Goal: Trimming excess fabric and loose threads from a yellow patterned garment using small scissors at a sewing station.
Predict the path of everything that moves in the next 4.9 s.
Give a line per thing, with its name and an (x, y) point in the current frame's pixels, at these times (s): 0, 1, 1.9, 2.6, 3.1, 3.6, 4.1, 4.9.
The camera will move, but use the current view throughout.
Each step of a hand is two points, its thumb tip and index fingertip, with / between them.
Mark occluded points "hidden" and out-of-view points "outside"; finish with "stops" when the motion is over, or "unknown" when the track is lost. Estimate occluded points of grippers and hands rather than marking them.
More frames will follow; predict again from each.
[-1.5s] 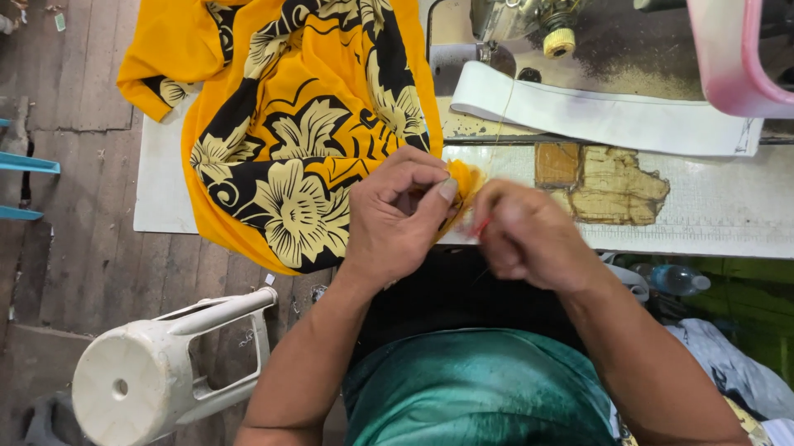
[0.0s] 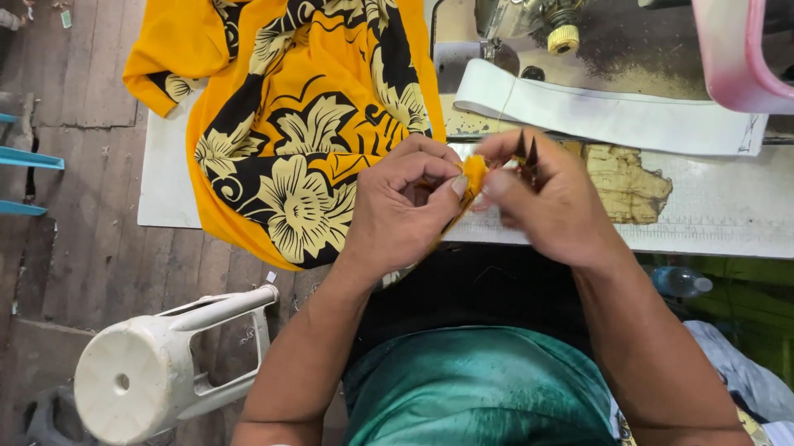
red-handled thread snips: (527, 171) (499, 225) (499, 231) (536, 191) (536, 173) (520, 248) (504, 242) (503, 237)
left hand: (464, 182)/(465, 185) (476, 182)/(482, 183) (477, 192)/(481, 189) (473, 193)/(475, 193) (467, 187)/(471, 195) (471, 187)/(471, 187) (473, 187)/(476, 190) (476, 195)/(481, 193)
right hand: (487, 177)/(478, 154) (508, 203)/(479, 228) (498, 203)/(484, 229) (488, 187)/(489, 182) (498, 167)/(483, 173) (522, 235)/(482, 249) (511, 220)/(460, 223) (508, 216)/(470, 238)

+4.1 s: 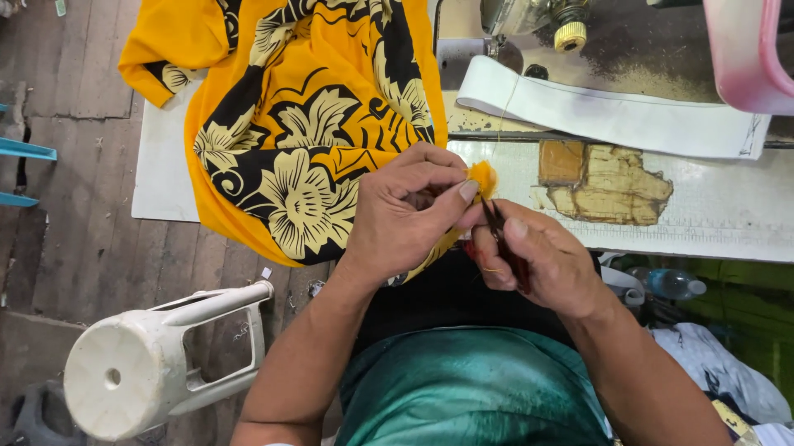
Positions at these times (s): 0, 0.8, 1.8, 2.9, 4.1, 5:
left hand: (473, 186)/(476, 188) (476, 193)/(481, 192) (473, 194)/(477, 198) (469, 192)/(470, 202) (470, 204)/(472, 206) (473, 207)/(473, 214)
right hand: (510, 219)/(458, 222) (508, 216)/(468, 237) (503, 210)/(485, 241) (492, 212)/(471, 235) (508, 211)/(473, 249) (511, 210)/(479, 248)

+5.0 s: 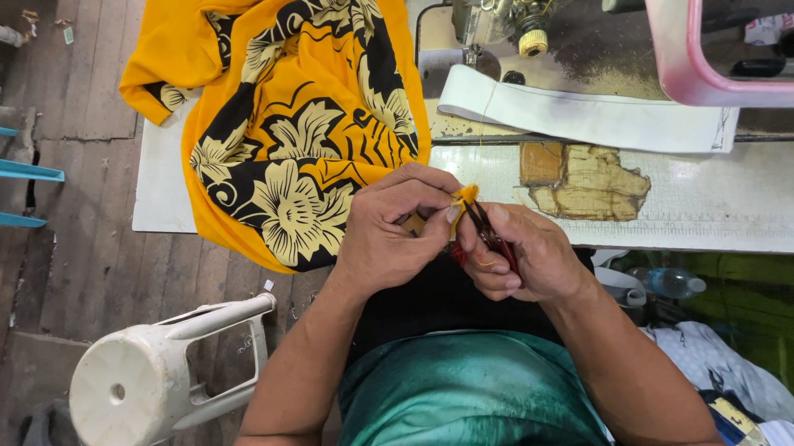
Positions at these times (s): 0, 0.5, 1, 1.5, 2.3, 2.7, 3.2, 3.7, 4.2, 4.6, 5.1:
yellow floral garment: (301, 133) (301, 134) (300, 134) (302, 134) (303, 137) (296, 143) (292, 146) (292, 148) (295, 151) stops
red-handled thread snips: (489, 235) (486, 237) (486, 240) (486, 243) (495, 193) (494, 168) (502, 163) (510, 166) (546, 222) (537, 216) (541, 214)
left hand: (456, 206)/(455, 213) (457, 208)/(457, 214) (454, 211)/(452, 222) (453, 214)/(452, 229) (436, 182)/(442, 193) (422, 169)/(434, 180) (426, 177)/(426, 181) (430, 169)/(436, 192) (472, 182)/(430, 208) (470, 198)/(454, 221) (472, 206)/(455, 226)
right hand: (494, 209)/(465, 247) (485, 208)/(471, 248) (485, 212)/(471, 252) (486, 212)/(474, 251) (449, 200)/(459, 190) (457, 169)/(457, 180) (447, 178)/(460, 157) (458, 186)/(473, 158) (535, 245)/(500, 216) (521, 234)/(506, 219) (527, 230)/(514, 218)

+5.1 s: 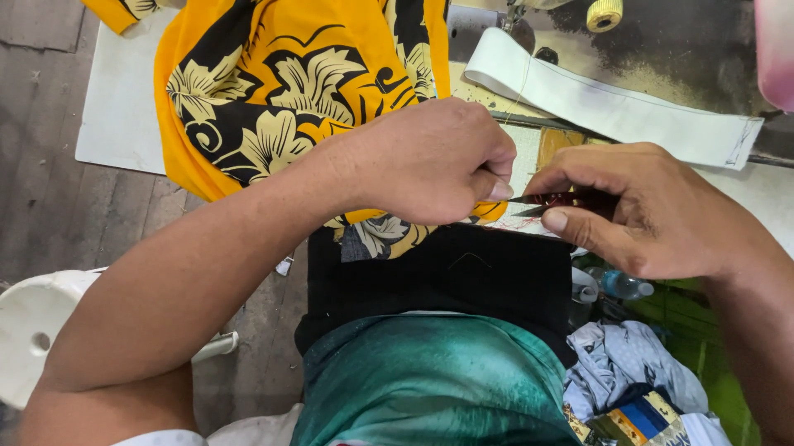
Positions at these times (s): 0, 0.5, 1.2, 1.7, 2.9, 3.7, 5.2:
yellow floral garment: (310, 92) (313, 91) (344, 89) (314, 78) (327, 84) (336, 78) (349, 80)
red-handled thread snips: (566, 202) (569, 206) (568, 172) (543, 126) (542, 118) (546, 112) (533, 194)
left hand: (496, 183)/(473, 203) (500, 184)/(476, 204) (544, 134)/(529, 157) (477, 91)/(474, 52) (486, 132)/(471, 65) (493, 132)/(480, 64) (515, 137)/(503, 85)
right hand: (550, 218)/(534, 203) (549, 219)/(532, 205) (513, 197)/(516, 158) (497, 125)/(514, 163) (501, 140)/(487, 146) (508, 131)/(507, 141) (552, 168)/(507, 191)

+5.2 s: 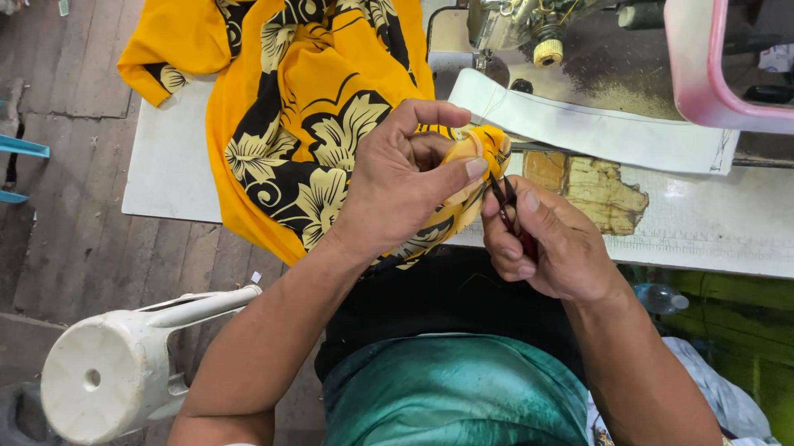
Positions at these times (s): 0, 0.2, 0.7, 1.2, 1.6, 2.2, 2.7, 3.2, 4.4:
yellow floral garment: (333, 131) (334, 129) (338, 129) (342, 129) (348, 124) (353, 118) (347, 119) (347, 120) (336, 132)
red-handled thread snips: (510, 216) (510, 214) (512, 217) (511, 220) (514, 229) (511, 223) (507, 221) (507, 222) (509, 188)
left hand: (484, 166)/(469, 122) (484, 164)/(470, 125) (487, 169)/(474, 131) (486, 169)/(469, 141) (486, 176)/(456, 167) (484, 177)/(443, 172) (479, 178)/(444, 166) (483, 181)/(442, 173) (468, 199)/(453, 185)
right hand: (523, 191)/(487, 215) (522, 191)/(486, 215) (525, 195)/(490, 218) (522, 197)/(488, 220) (517, 201)/(493, 228) (507, 197)/(495, 231) (508, 193)/(491, 228) (506, 198)/(491, 227) (474, 194)/(472, 198)

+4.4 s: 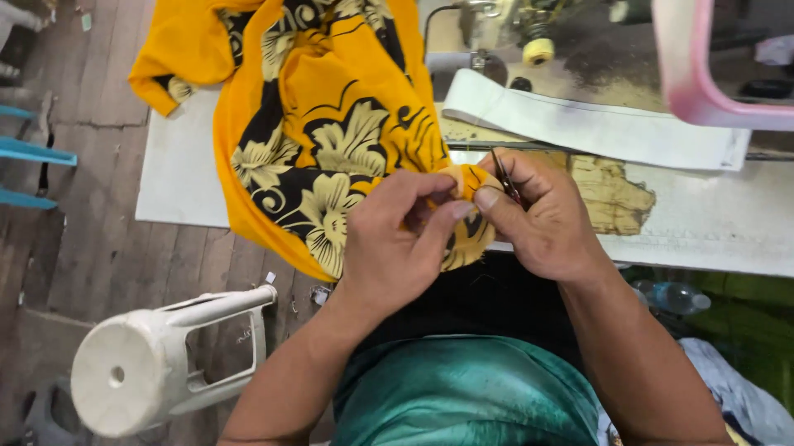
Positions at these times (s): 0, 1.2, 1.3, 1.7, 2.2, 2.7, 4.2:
red-handled thread snips: (510, 187) (593, 207) (549, 245) (508, 226) (511, 225) (512, 225) (535, 199)
left hand: (465, 201)/(451, 186) (473, 188)/(467, 198) (475, 187)/(470, 195) (477, 190)/(475, 198) (481, 191)/(476, 199) (482, 186)/(473, 197) (481, 189)/(481, 201)
right hand: (474, 195)/(472, 198) (620, 190)/(552, 205) (573, 242)/(514, 253) (520, 213)/(484, 238) (521, 210)/(487, 236) (519, 212)/(492, 235) (499, 190)/(501, 195)

